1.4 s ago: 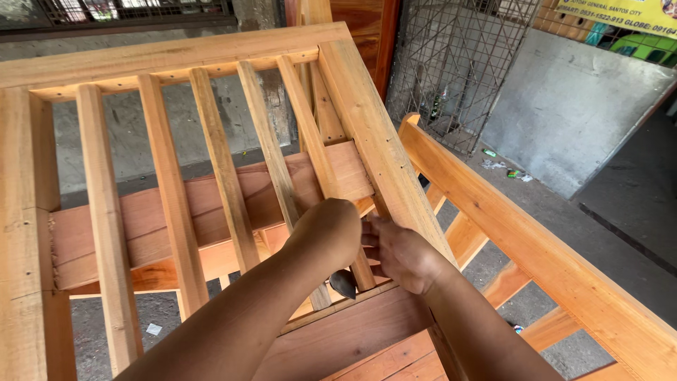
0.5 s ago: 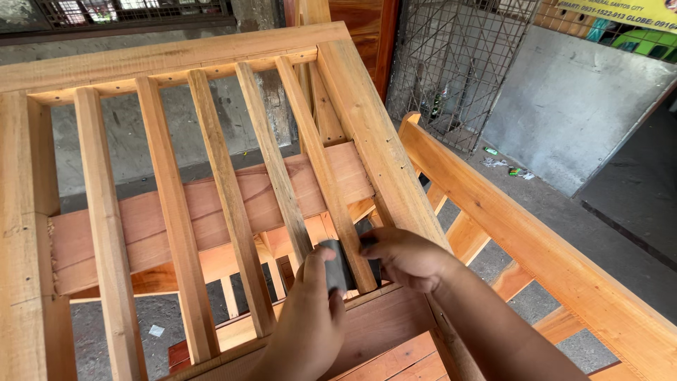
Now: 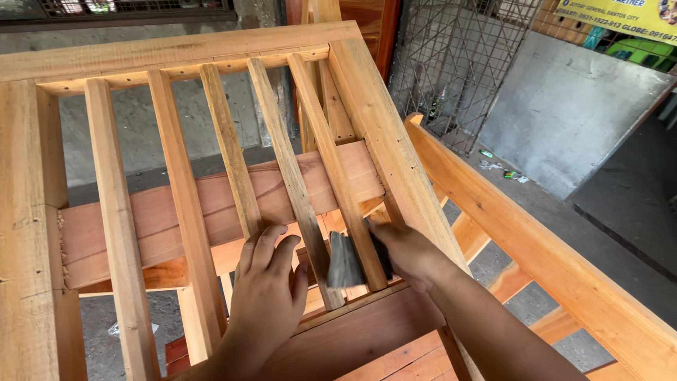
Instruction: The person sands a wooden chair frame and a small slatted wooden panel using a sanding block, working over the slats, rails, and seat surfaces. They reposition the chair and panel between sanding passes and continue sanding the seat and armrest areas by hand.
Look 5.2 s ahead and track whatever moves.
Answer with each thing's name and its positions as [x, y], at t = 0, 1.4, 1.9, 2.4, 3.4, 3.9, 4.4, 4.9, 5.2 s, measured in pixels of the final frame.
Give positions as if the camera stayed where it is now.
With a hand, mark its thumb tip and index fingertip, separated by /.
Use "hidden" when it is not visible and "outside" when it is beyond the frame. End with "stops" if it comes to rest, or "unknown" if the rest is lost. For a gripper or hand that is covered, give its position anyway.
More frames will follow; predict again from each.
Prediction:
dark gray folded sandpaper: [350, 259] [363, 241] [355, 201] [353, 212] [365, 228] [377, 235] [380, 239] [388, 248] [390, 249]
left hand: [301, 271]/[293, 240] [326, 280]/[318, 270] [293, 259]/[273, 215] [289, 258]/[272, 215] [293, 257]/[274, 213] [295, 256]/[275, 211] [299, 253]/[276, 210] stops
right hand: [373, 228]/[366, 239] [394, 220]/[377, 229] [369, 182]/[347, 213] [349, 179]/[339, 193] [387, 163]/[347, 212] [379, 175]/[359, 235] [386, 170]/[354, 232] [394, 172]/[362, 238] [392, 176]/[363, 239]

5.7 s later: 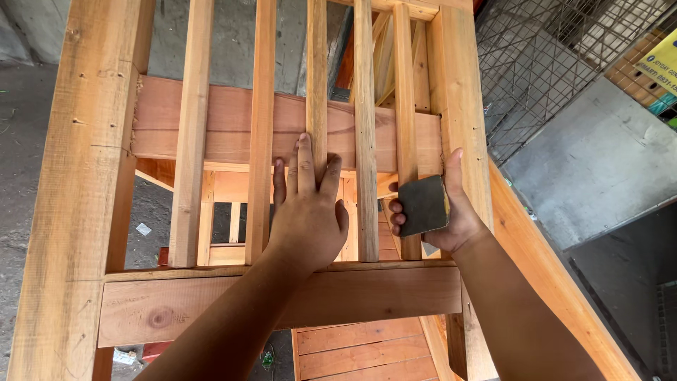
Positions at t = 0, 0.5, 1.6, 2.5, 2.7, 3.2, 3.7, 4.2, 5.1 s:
dark gray folded sandpaper: [423, 205] [418, 227] [421, 224] [417, 225] [413, 187] [412, 189] [414, 217] [416, 227] [383, 237]
right hand: [468, 153]/[395, 199] [451, 159]/[395, 210] [451, 165]/[402, 216] [449, 175]/[399, 217] [452, 135]/[402, 177] [446, 140]/[398, 183] [447, 163]/[398, 211] [446, 171]/[399, 221] [431, 215]/[418, 215]

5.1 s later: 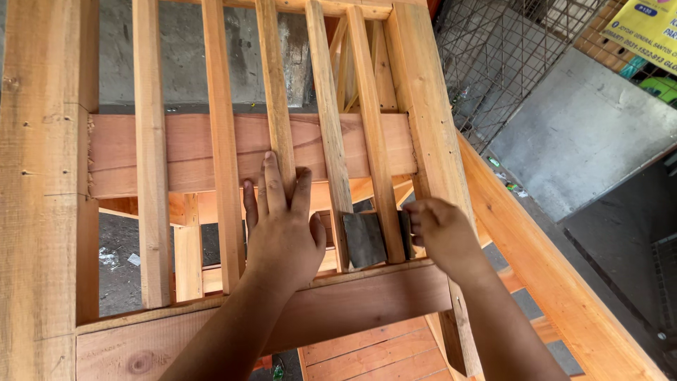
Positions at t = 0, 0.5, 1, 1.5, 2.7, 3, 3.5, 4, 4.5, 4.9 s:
dark gray folded sandpaper: [370, 239] [362, 235] [410, 205] [399, 243] [389, 240] [365, 108] [376, 206] [394, 226] [349, 215] [350, 246]
left hand: [319, 216]/[302, 169] [309, 213]/[298, 167] [308, 214]/[298, 169] [308, 214]/[298, 168] [305, 223]/[294, 173] [307, 228]/[297, 174] [302, 222]/[291, 177] [359, 248]/[371, 241] [352, 241]/[375, 210] [359, 269]/[379, 241]
right hand: [415, 212]/[402, 213] [402, 215]/[405, 226] [419, 209]/[421, 211] [386, 281]/[377, 240] [377, 281]/[372, 234] [350, 137]/[350, 103] [379, 249]/[359, 206] [415, 254]/[430, 221] [403, 219]/[448, 191] [403, 221]/[449, 191]

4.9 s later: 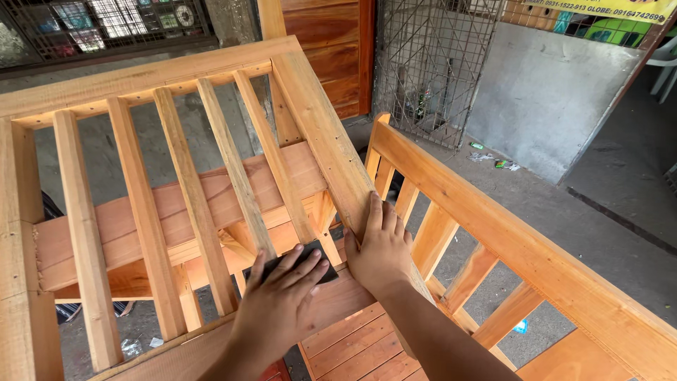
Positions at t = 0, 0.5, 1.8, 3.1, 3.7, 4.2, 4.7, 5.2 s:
dark gray folded sandpaper: [297, 269] [276, 198] [304, 239] [312, 252] [298, 223] [289, 213] [296, 264] [271, 228]
left hand: [312, 288]/[323, 257] [273, 213]/[283, 188] [319, 275]/[325, 247] [316, 279]/[333, 257] [301, 253]/[320, 234] [288, 242]/[303, 226] [304, 289]/[305, 265] [281, 259]/[283, 230]
right hand: [348, 231]/[380, 192] [350, 231]/[380, 194] [355, 225]/[379, 191] [356, 226]/[380, 191] [356, 225]/[381, 191] [350, 232]/[380, 193] [355, 229]/[382, 191] [301, 226]/[304, 193]

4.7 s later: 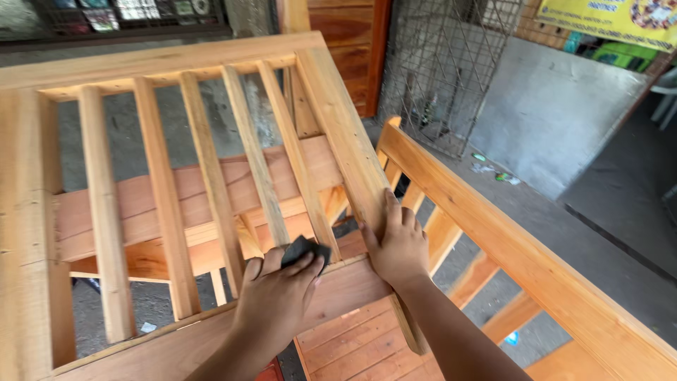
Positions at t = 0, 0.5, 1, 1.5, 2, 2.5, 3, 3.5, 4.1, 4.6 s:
dark gray folded sandpaper: [305, 255] [282, 219] [233, 81] [285, 209] [236, 249] [195, 88] [234, 205] [70, 291] [128, 155] [159, 320]
left hand: [312, 281]/[314, 257] [290, 250]/[294, 221] [243, 94]/[246, 70] [294, 235]/[296, 213] [252, 264]/[254, 232] [212, 93]/[212, 72] [245, 230]/[251, 205] [94, 319]/[74, 287] [152, 171]/[153, 148] [184, 335]/[184, 310]
right hand: [363, 226]/[393, 191] [311, 219]/[317, 186] [307, 191]/[307, 159] [323, 205]/[320, 181] [288, 219]/[287, 184] [268, 202]/[279, 166] [277, 194]/[283, 169] [224, 244]/[228, 199] [217, 250]/[214, 216] [222, 316]/[232, 317]

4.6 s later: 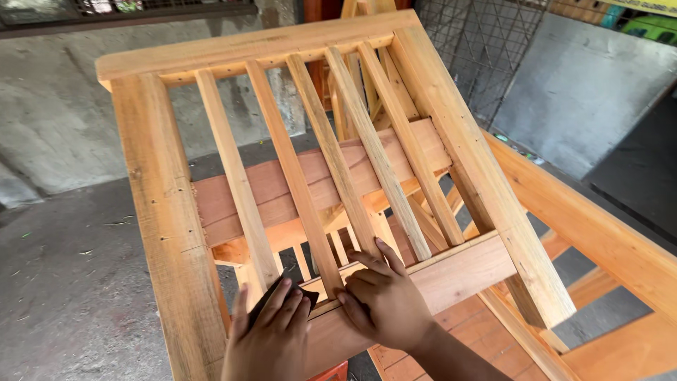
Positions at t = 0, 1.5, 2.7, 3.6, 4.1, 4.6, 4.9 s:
dark gray folded sandpaper: [284, 302] [424, 247] [450, 215] [468, 195] [397, 109] [474, 240] [385, 279]
left hand: [310, 315]/[304, 291] [431, 276]/[443, 244] [494, 216]/[462, 181] [479, 214]/[495, 185] [430, 126]/[419, 89] [477, 269]/[484, 235] [388, 305]/[379, 266]
right hand: [342, 296]/[348, 297] [463, 275]/[488, 231] [475, 248]/[488, 236] [484, 236]/[481, 230] [471, 246]/[460, 243] [503, 228]/[503, 210] [445, 237]/[449, 205]

